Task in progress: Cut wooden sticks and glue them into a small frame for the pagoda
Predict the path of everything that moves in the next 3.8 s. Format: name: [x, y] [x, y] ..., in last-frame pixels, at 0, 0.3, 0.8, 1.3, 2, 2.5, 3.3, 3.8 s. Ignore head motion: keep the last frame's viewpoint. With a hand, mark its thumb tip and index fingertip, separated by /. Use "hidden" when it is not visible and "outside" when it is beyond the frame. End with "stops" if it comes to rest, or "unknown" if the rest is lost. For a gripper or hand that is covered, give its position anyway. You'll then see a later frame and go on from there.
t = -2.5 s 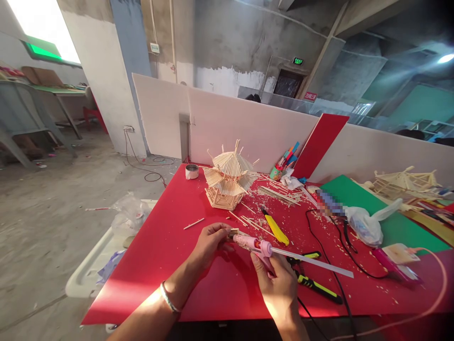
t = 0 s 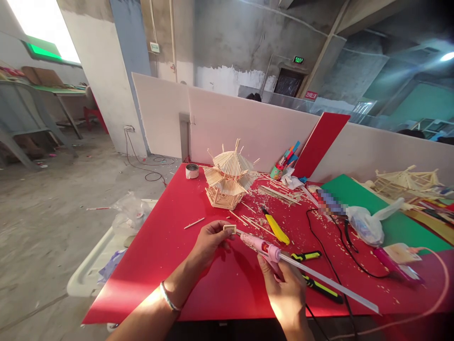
pink hot glue gun: [265, 249] [268, 248] [263, 246] [255, 244] [253, 248] [255, 247] [256, 248] [281, 242]
left hand: [235, 230]/[231, 231] [234, 231]/[232, 232] [234, 231]/[234, 234] [238, 232]/[235, 239] [239, 234]/[236, 242] [236, 233]/[232, 243] [239, 233]/[236, 241] [237, 234]/[235, 240]
right hand: [262, 259]/[265, 256] [265, 259]/[270, 252] [261, 255]/[264, 249] [254, 252]/[256, 244] [252, 255]/[253, 245] [253, 255]/[255, 247] [254, 257]/[255, 249] [278, 251]/[279, 247]

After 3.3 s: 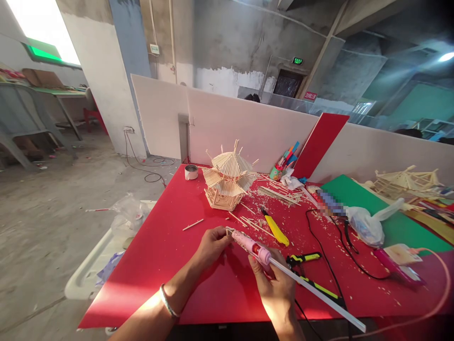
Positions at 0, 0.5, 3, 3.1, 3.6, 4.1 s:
pink hot glue gun: [255, 250] [280, 243] [317, 227] [317, 227] [319, 230] [319, 230]
left hand: [238, 235]/[235, 243] [235, 235]/[234, 242] [226, 227]/[230, 232] [226, 226]/[231, 230] [221, 223]/[228, 224] [223, 224]/[225, 223]
right hand: [253, 259]/[254, 251] [277, 252]/[279, 248] [315, 221]/[317, 231] [314, 222]/[314, 227] [225, 231]/[226, 219] [228, 228]/[228, 218]

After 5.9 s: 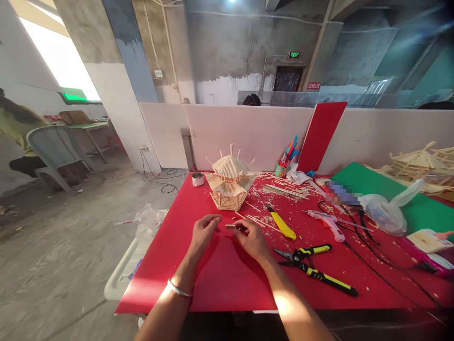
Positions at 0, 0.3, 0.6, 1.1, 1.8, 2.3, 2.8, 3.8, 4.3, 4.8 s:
small rectangular wooden frame: [231, 226] [231, 226] [227, 225] [227, 226] [231, 221] [236, 215] [230, 192] [227, 185] stops
left hand: [222, 219]/[222, 220] [226, 222]/[227, 224] [225, 222]/[225, 224] [226, 222]/[226, 226] [218, 194]/[219, 195] [218, 188]/[220, 194] [220, 186]/[222, 194] [218, 188]/[219, 188] [221, 188]/[225, 188] [221, 189]/[224, 190]
right hand: [232, 228]/[231, 228] [234, 226]/[232, 220] [228, 232]/[227, 223] [230, 232]/[228, 222] [233, 225]/[233, 220] [237, 220]/[238, 212] [236, 195]/[231, 187] [234, 187]/[228, 182] stops

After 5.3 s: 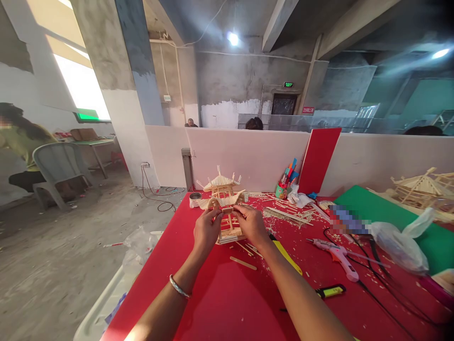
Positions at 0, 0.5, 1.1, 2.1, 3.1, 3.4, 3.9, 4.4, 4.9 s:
small rectangular wooden frame: [228, 210] [230, 210] [259, 265] [231, 260] [229, 262] [227, 258] [219, 236] [219, 231] [224, 224]
long thin wooden stick: hidden hidden hidden hidden [252, 296] [245, 270] [242, 259] [245, 262] [248, 252]
left hand: [220, 214]/[224, 215] [225, 219]/[225, 216] [224, 227]/[228, 224] [237, 264]/[235, 264] [237, 262]/[236, 263] [235, 260]/[232, 257] [224, 237]/[222, 235] [232, 228]/[228, 229] [234, 221]/[229, 221]
right hand: [234, 212]/[229, 207] [236, 213]/[232, 208] [263, 270]/[259, 263] [277, 258]/[269, 254] [249, 275]/[245, 267] [244, 266]/[241, 261] [239, 250]/[236, 250] [238, 242]/[235, 239] [240, 227]/[236, 225]

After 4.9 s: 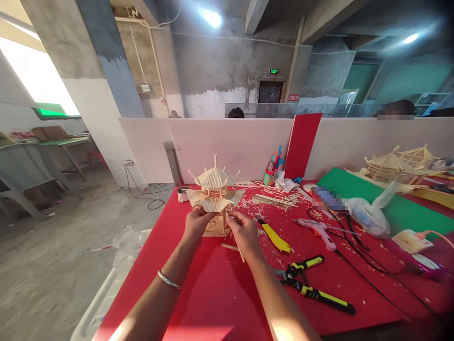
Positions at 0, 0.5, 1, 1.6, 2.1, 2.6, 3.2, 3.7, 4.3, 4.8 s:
small rectangular wooden frame: [211, 215] [212, 195] [211, 193] [210, 193] [210, 193] [210, 193] [211, 194] stops
long thin wooden stick: [236, 239] [228, 212] [226, 210] [226, 210] [225, 212] [224, 211] [225, 214] stops
left hand: [221, 211]/[217, 212] [221, 194]/[216, 198] [221, 192]/[215, 195] [220, 192]/[214, 195] [222, 194]/[215, 196] [222, 193]/[216, 194] [221, 194]/[214, 197] [221, 195]/[214, 199] stops
right hand: [227, 216]/[224, 215] [221, 195]/[218, 194] [221, 193]/[218, 191] [219, 192]/[216, 191] [218, 189]/[216, 194] [219, 193]/[217, 196] [219, 193]/[217, 196] [219, 194]/[218, 198] stops

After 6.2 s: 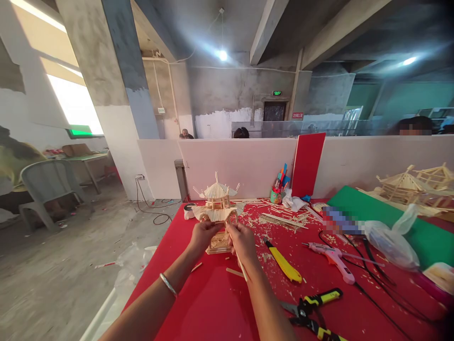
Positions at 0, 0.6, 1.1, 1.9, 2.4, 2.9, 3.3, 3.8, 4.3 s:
small rectangular wooden frame: hidden [221, 254] [226, 273] [230, 284] [225, 272] hidden hidden hidden hidden
long thin wooden stick: [238, 254] [258, 323] [251, 307] [254, 320] [291, 288] [284, 273] [248, 279] [239, 293] [239, 292]
short wooden stick piece: hidden hidden hidden hidden hidden [259, 244] [245, 258] [234, 264] [234, 267]
right hand: [227, 225]/[229, 234] [240, 279]/[240, 292] [241, 292]/[244, 305] [236, 290]/[238, 301] [280, 275]/[283, 286] [281, 262]/[275, 269] [249, 264]/[245, 268] [237, 267]/[236, 272] [237, 270]/[235, 274]

